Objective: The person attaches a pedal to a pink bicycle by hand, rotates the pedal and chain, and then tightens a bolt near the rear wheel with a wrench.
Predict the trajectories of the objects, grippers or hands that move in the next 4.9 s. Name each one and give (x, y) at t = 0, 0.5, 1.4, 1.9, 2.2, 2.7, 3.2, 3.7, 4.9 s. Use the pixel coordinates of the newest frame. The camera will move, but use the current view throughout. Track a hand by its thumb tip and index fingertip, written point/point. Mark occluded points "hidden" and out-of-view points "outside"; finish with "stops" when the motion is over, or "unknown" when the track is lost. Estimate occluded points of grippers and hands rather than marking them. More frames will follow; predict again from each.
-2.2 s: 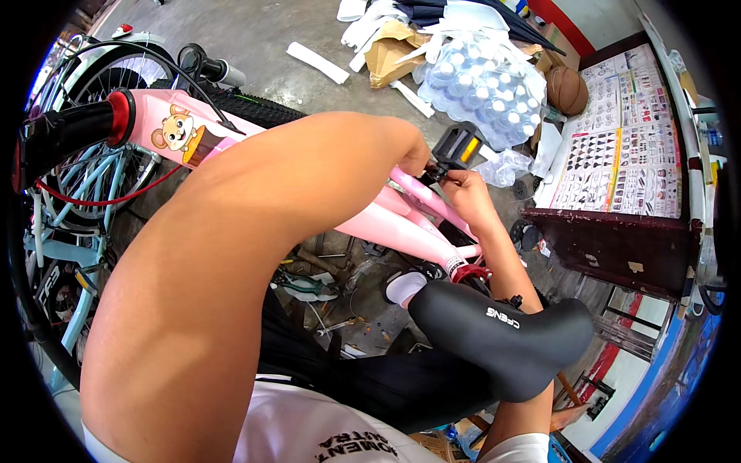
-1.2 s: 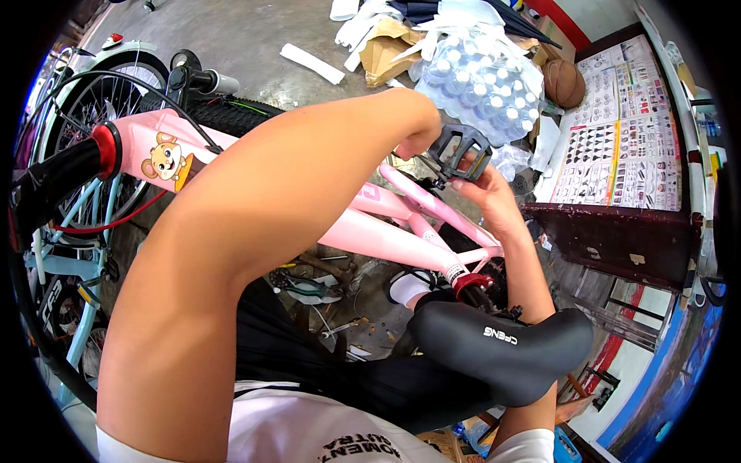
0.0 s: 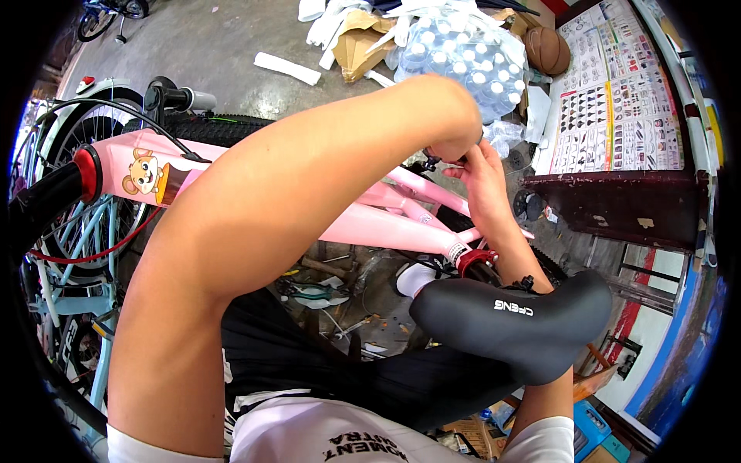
left hand: (431, 141)/(421, 145) (413, 138)/(411, 142) (404, 137)/(395, 140) (431, 154)/(423, 161) (418, 158)/(409, 165) (450, 160)/(447, 155) (436, 148)/(436, 147) (421, 147)/(418, 145) (411, 145)/(413, 144)
right hand: (463, 139)/(453, 135) (461, 140)/(448, 137) (453, 137)/(445, 137) (454, 139)/(442, 136) (449, 136)/(435, 133) (447, 144)/(440, 132) (448, 140)/(437, 135) stops

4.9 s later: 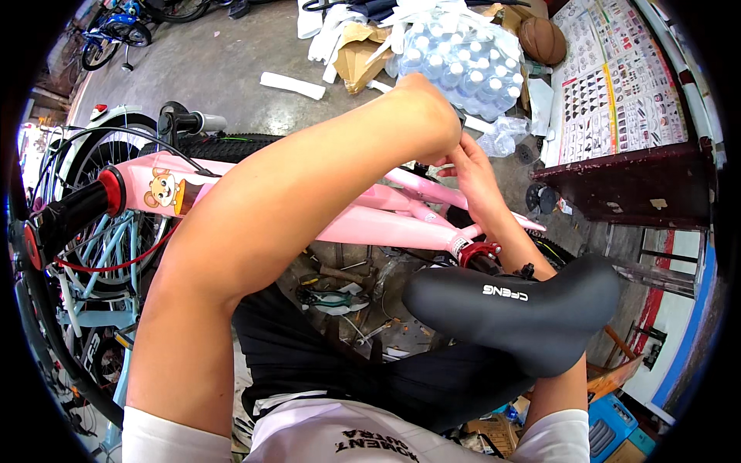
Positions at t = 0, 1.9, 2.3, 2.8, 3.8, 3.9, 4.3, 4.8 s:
black pedal with yellow reflectors: (460, 117) (442, 124) (443, 124) (440, 123) (439, 124) (437, 124) (437, 123) (449, 116)
small metal wrench: hidden (377, 150) (394, 144) (394, 124) (405, 144) (408, 149) (407, 141) hidden
left hand: (408, 146)/(411, 146) (385, 152)/(377, 151) (409, 174)/(394, 157) (401, 152)/(387, 145) (379, 151)/(374, 149) (383, 151)/(381, 150) (373, 137)/(376, 133) (401, 141)/(403, 142)
right hand: (448, 136)/(436, 140) (438, 140)/(442, 155) stops

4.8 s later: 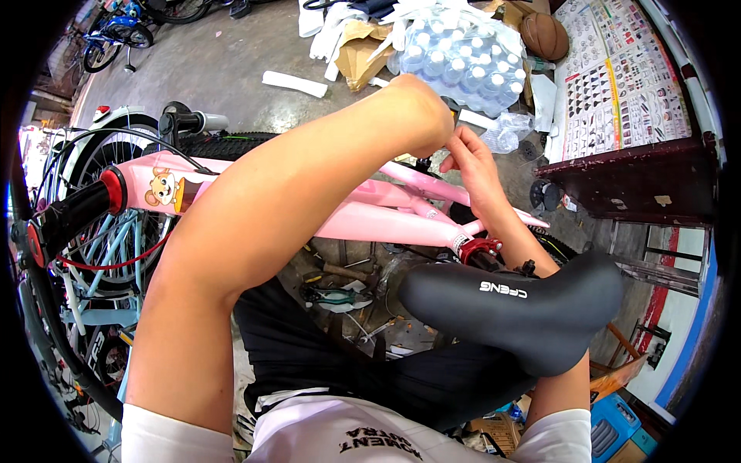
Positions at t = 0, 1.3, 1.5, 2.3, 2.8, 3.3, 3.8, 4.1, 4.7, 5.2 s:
pink children's bicycle: (373, 221) (373, 221) (373, 221) (375, 234) (413, 228) (415, 225) (422, 214) (429, 218) (440, 213) (416, 225)
black pedal with yellow reflectors: (452, 112) (446, 117) (446, 118) (452, 141) (472, 158) (477, 165) (364, 121) (486, 169) (366, 125) (402, 136)
left hand: (402, 138)/(405, 138) (414, 144)/(406, 148) (393, 136)/(387, 140) (401, 179)/(401, 167) (474, 180)/(445, 168) (497, 168)/(477, 150) (389, 129)/(364, 106) (492, 177)/(460, 143) (383, 123)/(363, 107) (456, 151)/(434, 143)
right hand: (445, 133)/(443, 149) (447, 133)/(444, 149) (441, 135)/(442, 152) (637, 283)/(626, 240) (512, 361)/(555, 308) (534, 370)/(555, 315) (539, 357)/(565, 298) (533, 361)/(557, 306) (546, 357)/(562, 302) (539, 361)/(562, 305)

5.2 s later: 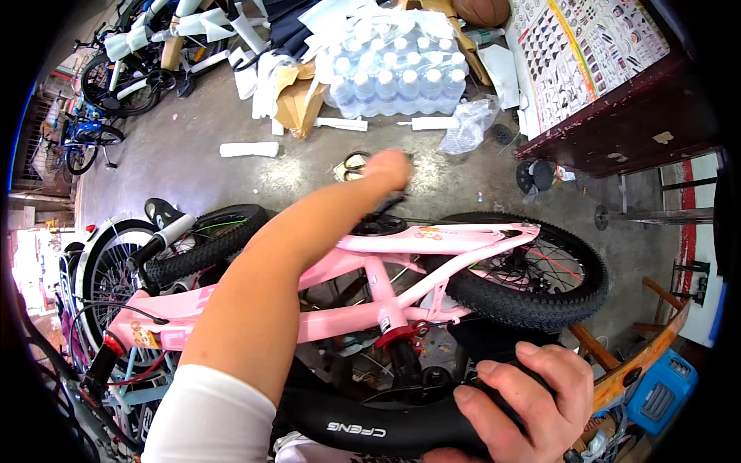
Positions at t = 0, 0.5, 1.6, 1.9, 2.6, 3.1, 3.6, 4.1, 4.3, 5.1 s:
black pedal with yellow reflectors: (342, 183) (381, 184) (372, 170) (306, 178) (317, 172) (416, 173) (328, 183) (347, 171) (310, 184) (313, 181)
left hand: (414, 171)/(392, 170) (385, 183)/(363, 179) (376, 169)/(357, 170) (309, 174)/(294, 180) (321, 171)/(308, 172) (418, 171)/(401, 166) (323, 177)/(310, 175) (342, 168)/(326, 163) (312, 180)/(299, 175) (309, 176)/(299, 170)

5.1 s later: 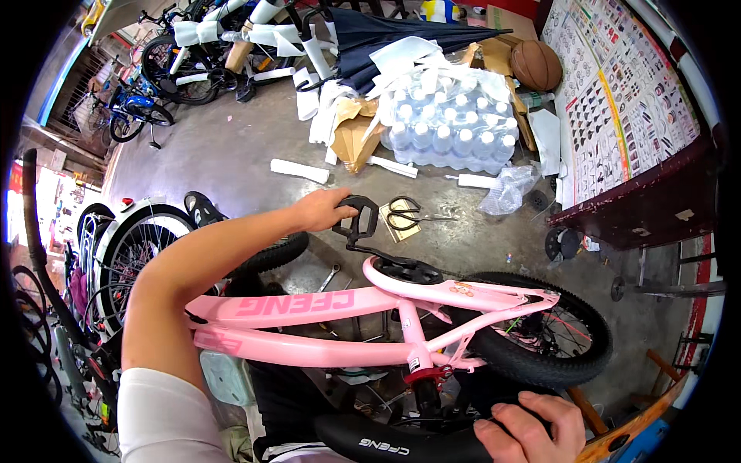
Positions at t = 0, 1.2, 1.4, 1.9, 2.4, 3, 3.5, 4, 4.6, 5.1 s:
black pedal with yellow reflectors: (355, 216) (422, 238) (468, 233) (360, 219) (405, 213) (447, 242) (359, 212) (462, 229) (358, 210) (360, 213)
left hand: (354, 213)/(345, 204) (420, 232)/(414, 220) (462, 227)/(453, 217) (363, 215)/(353, 209) (404, 211)/(397, 203) (448, 235)/(440, 228) (360, 205)/(349, 200) (458, 226)/(447, 216) (359, 204)/(344, 197) (357, 204)/(345, 195)
right hand: outside/(490, 428) (452, 462)/(496, 420) outside/(494, 420) (453, 462)/(494, 419) (462, 460)/(504, 413) outside/(497, 420) (452, 462)/(497, 420) outside/(490, 422) outside/(505, 421) (564, 291)/(564, 297)

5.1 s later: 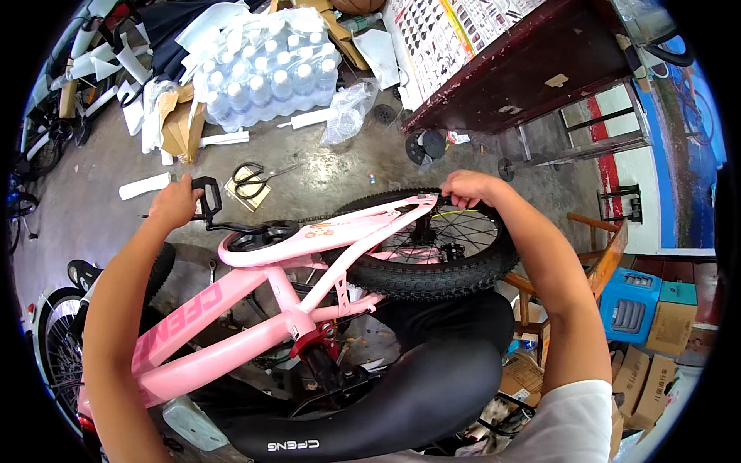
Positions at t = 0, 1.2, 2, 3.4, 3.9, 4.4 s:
pink children's bicycle: (261, 310) (251, 310) (252, 310) (225, 305) (235, 294) (230, 297)
left hand: (199, 191)/(186, 188) (204, 191)/(190, 189) (205, 189)/(191, 187) (200, 227)/(192, 225) (204, 230)/(198, 228) (201, 232)/(191, 231)
right hand: (444, 189)/(448, 196) (430, 198)/(435, 204) (421, 189)/(420, 192) outside/(417, 414) outside/(415, 409) outside/(416, 404)

